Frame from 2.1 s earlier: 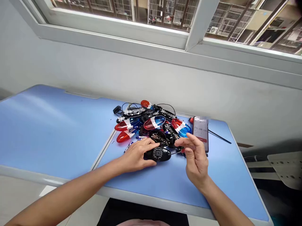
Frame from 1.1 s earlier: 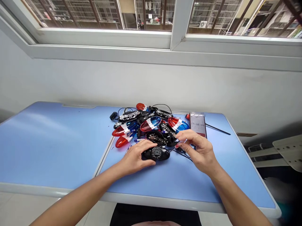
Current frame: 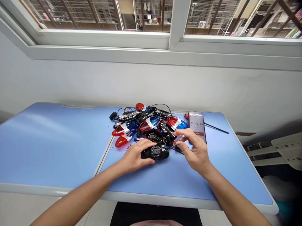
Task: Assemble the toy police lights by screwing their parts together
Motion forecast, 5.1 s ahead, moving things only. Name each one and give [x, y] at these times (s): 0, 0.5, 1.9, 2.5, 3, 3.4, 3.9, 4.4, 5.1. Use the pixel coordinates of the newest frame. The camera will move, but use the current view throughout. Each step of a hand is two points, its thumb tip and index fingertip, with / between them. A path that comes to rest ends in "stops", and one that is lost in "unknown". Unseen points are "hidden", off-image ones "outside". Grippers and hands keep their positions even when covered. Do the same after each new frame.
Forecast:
small screwdriver with clear and red handle: [176, 143] [176, 142] [176, 141] [176, 141] [175, 142] [175, 142] [177, 142] [195, 132] [183, 133]
right hand: [178, 139]/[174, 132] [179, 138]/[175, 130] [178, 139]/[173, 131] [178, 139]/[173, 131] [175, 140]/[173, 133] [177, 141]/[173, 131] [179, 140]/[177, 132] [197, 130]/[202, 118] [183, 132]/[183, 124]

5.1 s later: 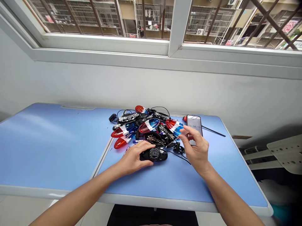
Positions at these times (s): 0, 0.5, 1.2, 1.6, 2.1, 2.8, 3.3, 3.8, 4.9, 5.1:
black oval toy light base: [154, 155] [156, 153] [157, 153] [157, 153] [158, 153] [157, 155] [156, 154] [156, 154] [152, 146] [151, 145]
small screwdriver with clear and red handle: [181, 136] [172, 144] [162, 149] [162, 149] [174, 142] [178, 144] [189, 159] hidden hidden hidden
left hand: [152, 162]/[156, 147] [154, 163]/[156, 138] [159, 165]/[157, 141] [159, 165]/[158, 141] [158, 164]/[157, 141] [156, 163]/[157, 147] [154, 161]/[156, 148] [155, 161]/[158, 147] [151, 148]/[155, 139] [149, 144]/[154, 138]
right hand: [181, 134]/[181, 127] [175, 143]/[178, 135] [166, 151]/[166, 148] [166, 150]/[166, 148] [177, 143]/[182, 139] [174, 139]/[177, 139] [188, 141]/[181, 141] [168, 160]/[167, 152] [164, 163]/[164, 154] [165, 164]/[165, 156]

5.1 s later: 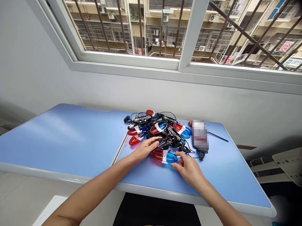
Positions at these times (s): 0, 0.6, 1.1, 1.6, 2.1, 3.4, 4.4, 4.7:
black oval toy light base: [161, 144] [161, 153] [160, 154] [156, 157] [158, 156] stops
red and blue toy light cover: [165, 157] [178, 157] stops
small screwdriver with clear and red handle: hidden hidden [204, 167] [189, 159] [179, 171] [167, 165] [167, 170] [158, 175]
left hand: [161, 142]/[164, 139] [164, 144]/[166, 146] [159, 164]/[164, 147] [153, 165]/[154, 150] [154, 168]/[159, 148] [155, 163]/[159, 146] stops
right hand: [173, 163]/[173, 156] [188, 163]/[188, 155] [216, 153]/[202, 153] [196, 151]/[187, 154] [188, 177]/[180, 170] [163, 166]/[164, 167] [172, 175]/[166, 172] [163, 182]/[155, 184]

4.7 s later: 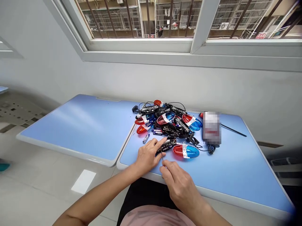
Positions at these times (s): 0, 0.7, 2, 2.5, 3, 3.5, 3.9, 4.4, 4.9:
small screwdriver with clear and red handle: [164, 164] [176, 149] [173, 157] [175, 158] [184, 152] [181, 144] [181, 143] [183, 145] [190, 141]
left hand: [161, 151]/[165, 138] [161, 149]/[164, 136] [163, 152]/[164, 136] [162, 152]/[163, 137] [164, 153]/[162, 139] [165, 151]/[167, 137] [166, 151]/[168, 139] stops
right hand: [168, 171]/[160, 172] [178, 148]/[174, 152] [174, 160]/[170, 156] [176, 161]/[173, 158] [186, 153]/[183, 149] [181, 144]/[178, 146] [181, 140]/[178, 144] [186, 148]/[181, 147] [196, 138]/[189, 140]

